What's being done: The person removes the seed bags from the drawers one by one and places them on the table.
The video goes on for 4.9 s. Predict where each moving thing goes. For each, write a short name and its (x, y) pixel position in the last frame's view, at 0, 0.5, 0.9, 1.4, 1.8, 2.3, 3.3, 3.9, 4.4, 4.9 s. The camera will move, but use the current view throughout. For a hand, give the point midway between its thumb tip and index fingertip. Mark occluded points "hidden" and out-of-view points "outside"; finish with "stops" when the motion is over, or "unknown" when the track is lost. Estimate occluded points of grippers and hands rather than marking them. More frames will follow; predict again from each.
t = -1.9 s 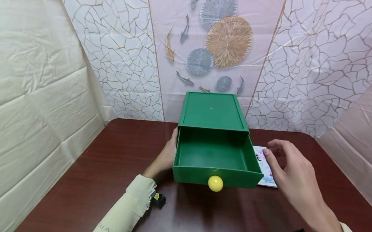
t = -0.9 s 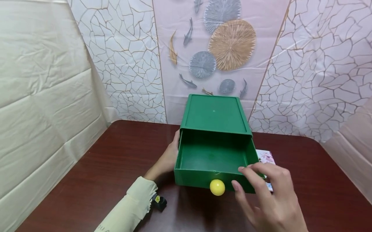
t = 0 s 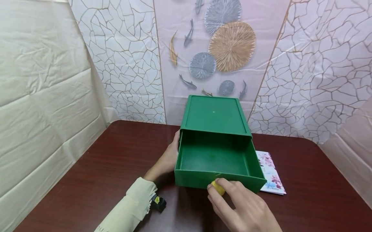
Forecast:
green top drawer with yellow knob: (218, 168) (218, 167) (216, 161) (216, 156) (216, 152) (216, 148) (215, 144) (215, 142) stops
right hand: (212, 195) (213, 194) (212, 184) (212, 173) (214, 167) (212, 161) (212, 153) (211, 148) stops

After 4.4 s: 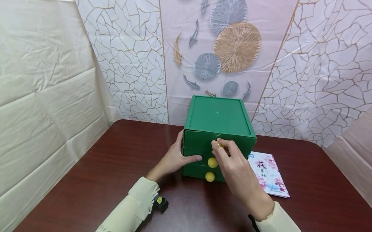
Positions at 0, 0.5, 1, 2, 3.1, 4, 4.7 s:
left hand: (197, 141) (198, 141) (198, 140) (191, 131) (189, 121) (192, 111) (193, 110)
right hand: (215, 148) (215, 148) (219, 146) (218, 155) (210, 164) stops

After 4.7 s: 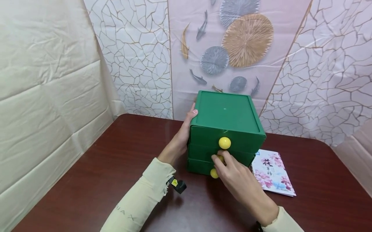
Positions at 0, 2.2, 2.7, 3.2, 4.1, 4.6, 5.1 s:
green middle drawer with yellow knob: (220, 155) (221, 164) (222, 170) (223, 174) (223, 184) stops
right hand: (218, 161) (218, 176) (218, 186) (218, 197) (213, 221) (213, 228) (213, 228)

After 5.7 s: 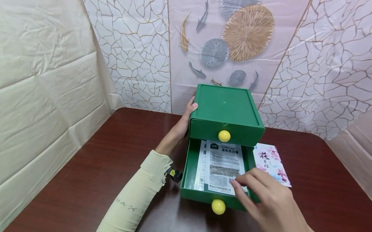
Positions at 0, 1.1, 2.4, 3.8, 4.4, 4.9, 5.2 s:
right hand: (234, 186) (233, 173) (233, 168) (233, 155) (240, 154) stops

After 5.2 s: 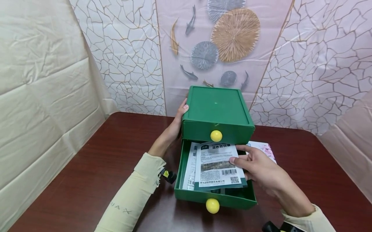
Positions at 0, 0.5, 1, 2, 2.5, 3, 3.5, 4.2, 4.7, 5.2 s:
white and teal zinnia seed packet: (219, 165) (223, 166) (229, 182) (238, 179) (245, 173) (254, 171) (266, 169) (281, 163) (282, 151) (272, 142)
right hand: (234, 151) (237, 154) (242, 169) (254, 170) (262, 167) (269, 164) (281, 163) (297, 157) (297, 147) (285, 139)

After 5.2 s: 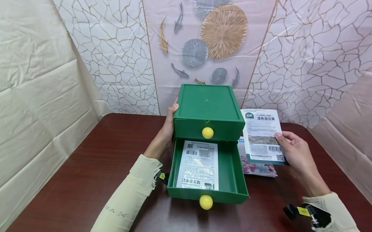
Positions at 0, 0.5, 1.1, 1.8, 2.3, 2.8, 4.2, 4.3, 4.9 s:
white and teal zinnia seed packet: (263, 136) (261, 145) (256, 153) (255, 154) (256, 154) (255, 155) (249, 149) stops
right hand: (276, 133) (274, 142) (269, 149) (272, 151) (272, 152) (272, 154) (246, 159) (242, 162) (220, 175)

